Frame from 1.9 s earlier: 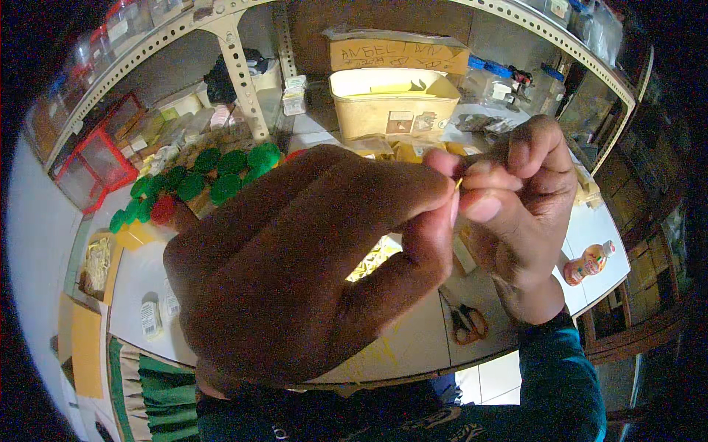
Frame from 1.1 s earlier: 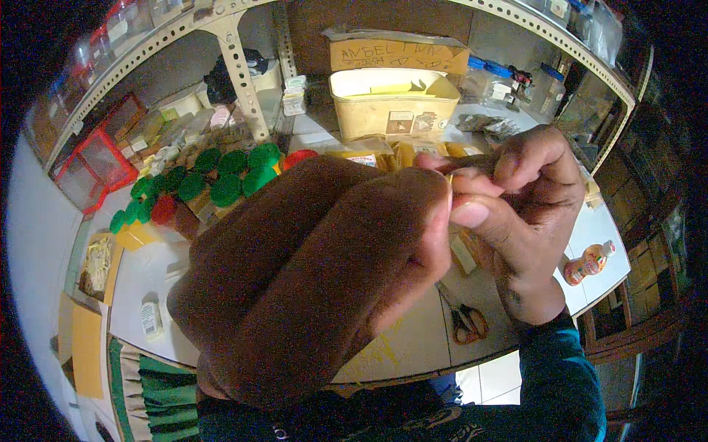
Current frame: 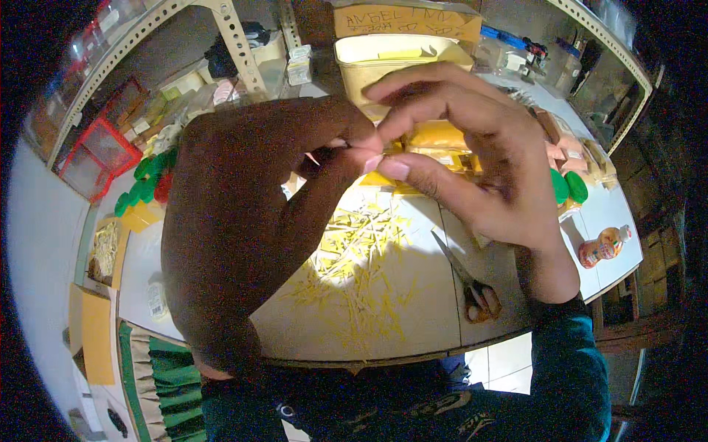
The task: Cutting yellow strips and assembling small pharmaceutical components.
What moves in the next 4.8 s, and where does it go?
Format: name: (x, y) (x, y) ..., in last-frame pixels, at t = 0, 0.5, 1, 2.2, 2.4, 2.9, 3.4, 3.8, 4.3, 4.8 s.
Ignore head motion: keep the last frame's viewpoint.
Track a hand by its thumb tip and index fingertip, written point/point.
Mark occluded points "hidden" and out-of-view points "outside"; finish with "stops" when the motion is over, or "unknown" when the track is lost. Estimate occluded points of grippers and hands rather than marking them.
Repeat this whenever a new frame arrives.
small yellow label strip: (376, 158) (351, 156) (387, 130) (428, 134) (429, 133) (442, 167) (456, 208) (470, 224) (458, 173) (375, 231)
left hand: (351, 163)/(346, 141) (350, 159)/(344, 138) (363, 148)/(345, 124) (378, 163)/(360, 133) (380, 163)/(359, 132) (363, 144)/(336, 110) (456, 178)/(439, 161) (477, 185)/(451, 174) (442, 190)/(426, 158) (369, 245)/(329, 217)
right hand: (404, 164)/(405, 146) (400, 179)/(417, 170) (428, 153)/(453, 102) (444, 155)/(482, 94) (441, 150)/(478, 91) (472, 133)/(485, 76) (483, 217)/(520, 200) (486, 213)/(522, 213) (476, 178)/(534, 124) (394, 234)/(404, 182)

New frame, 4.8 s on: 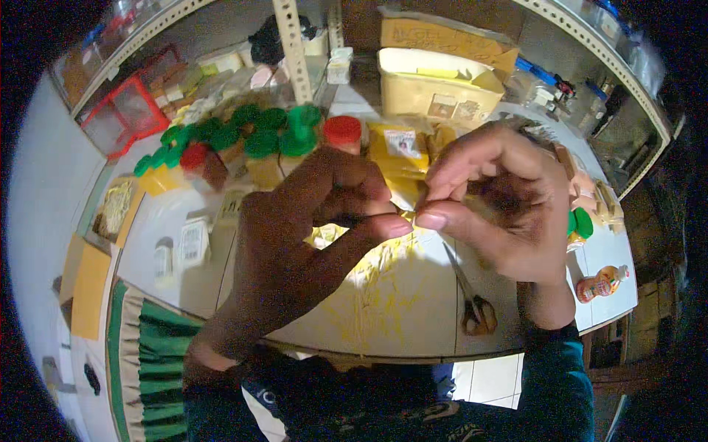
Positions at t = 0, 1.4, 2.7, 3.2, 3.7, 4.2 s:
small yellow label strip: (410, 220) (422, 438) (419, 438) (418, 425) (412, 428) (416, 434)
left hand: (400, 233)/(371, 202) outside/(416, 430) (408, 436)/(407, 436) (394, 420)/(399, 416) (391, 420)/(388, 419) (403, 437)/(403, 430)
right hand: (428, 224)/(444, 181) outside outside (430, 432)/(452, 433) (426, 434)/(427, 432) (428, 437)/(428, 437)

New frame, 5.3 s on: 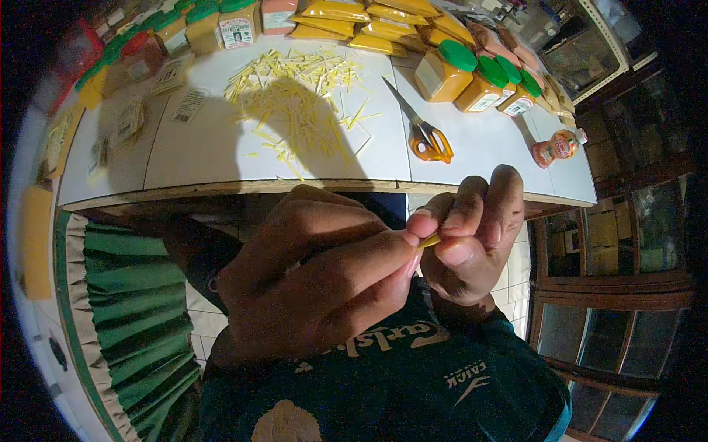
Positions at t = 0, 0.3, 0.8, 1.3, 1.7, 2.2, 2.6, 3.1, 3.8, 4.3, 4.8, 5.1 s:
small yellow label strip: (429, 240) (429, 233) (404, 222) (404, 232) (426, 233) (426, 238) (421, 236) (424, 241) (413, 239) (424, 201) (433, 203) (430, 201)
left hand: (393, 250)/(411, 240) (394, 245)/(405, 234) (386, 229)/(380, 210) (378, 239)/(381, 230) (395, 237)/(410, 234) (367, 274)/(392, 240) (380, 258)/(411, 248) (384, 260)/(405, 244) (380, 249)/(390, 241) (403, 220)/(395, 199) (404, 222)/(398, 205) (399, 216)/(403, 206)
right hand: (445, 256)/(491, 220) (434, 251)/(492, 219) (417, 224)/(483, 209) (426, 243)/(477, 208) (428, 255)/(486, 211) (419, 276)/(494, 225) (421, 262)/(485, 231) (414, 265)/(477, 227) (441, 239)/(479, 196) (455, 206)/(467, 178) (447, 218)/(478, 199) (436, 217)/(481, 203)

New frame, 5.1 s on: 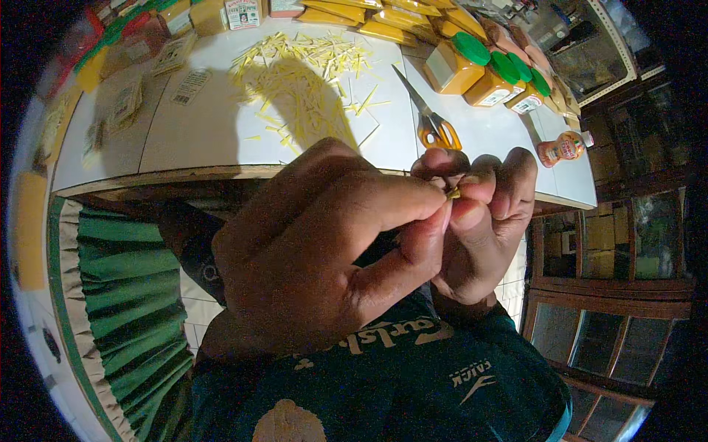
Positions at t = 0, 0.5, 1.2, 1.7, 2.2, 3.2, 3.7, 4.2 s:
small yellow label strip: (454, 193) (446, 201) (454, 213) (450, 214) (388, 185) (329, 131) (330, 134) (346, 125)
left hand: (418, 208)/(428, 197) (410, 208)/(428, 203) (417, 224)/(440, 223) (409, 219)/(418, 208) (376, 195)/(374, 178) (327, 147)/(322, 136) (312, 145)/(309, 134) (344, 160)/(333, 113)
right hand: (460, 211)/(501, 198) (453, 225)/(508, 217) (457, 242)/(507, 221) (453, 233)/(494, 192) (400, 187)/(404, 168) (379, 87)/(377, 81) (363, 136)/(353, 127) (375, 136)/(373, 118)

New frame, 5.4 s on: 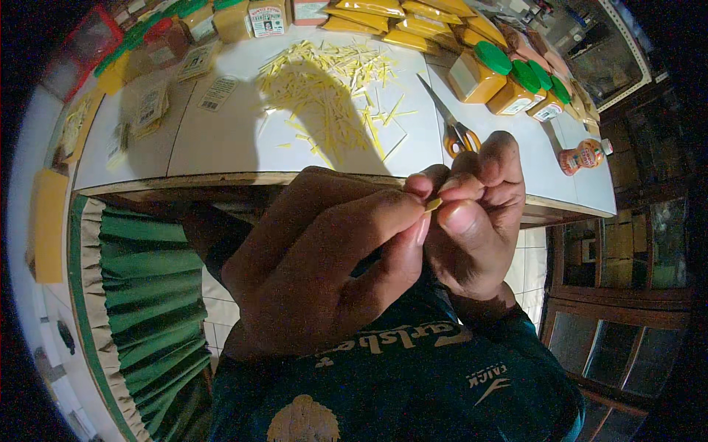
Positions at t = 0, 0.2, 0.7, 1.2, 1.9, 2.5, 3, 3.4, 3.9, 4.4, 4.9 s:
small yellow label strip: (433, 204) (430, 203) (436, 208) (430, 210) (428, 213) (430, 215) (430, 216) (429, 225) (408, 224) (409, 200) (397, 193)
left hand: (409, 216)/(408, 206) (404, 218)/(407, 210) (401, 220)/(407, 209) (400, 216)/(402, 212) (400, 219)/(410, 213) (407, 230)/(407, 227) (404, 230)/(407, 227) (401, 229)/(392, 217) (391, 222)/(386, 196) (385, 210)/(382, 190) (378, 199)/(373, 191)
right hand: (453, 214)/(488, 171) (451, 220)/(493, 178) (441, 236)/(502, 185) (434, 246)/(502, 187) (430, 236)/(486, 196) (433, 247)/(496, 193) (426, 254)/(495, 199) (415, 235)/(450, 184) (417, 230)/(429, 219) (443, 190)/(448, 188) (404, 204)/(412, 178)

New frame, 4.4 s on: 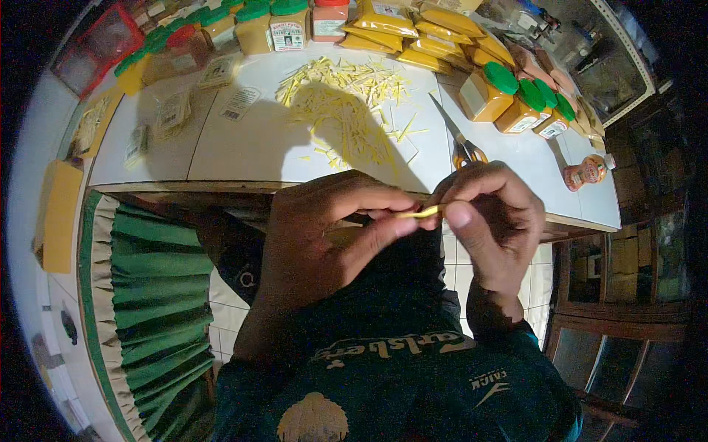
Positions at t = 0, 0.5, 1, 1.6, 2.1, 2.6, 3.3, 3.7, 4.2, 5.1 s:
small yellow label strip: (420, 212) (410, 206) (402, 196) (396, 191) (456, 235) (446, 235) stops
left hand: (399, 221)/(397, 203) (392, 211)/(388, 203) (392, 202)/(387, 195) (392, 204)/(390, 177) (423, 243)/(431, 238) (415, 242)/(427, 238) (414, 246)/(425, 237) (412, 246)/(424, 237) (416, 251)/(414, 235) (414, 247)/(420, 241)
right hand: (451, 203)/(455, 202) (415, 216)/(423, 193) (416, 212)/(418, 192) (413, 216)/(430, 191) (463, 239)/(499, 203) (457, 249)/(504, 207) (456, 246)/(509, 218) (451, 249)/(505, 221) (452, 249)/(506, 223) (450, 260)/(500, 229)

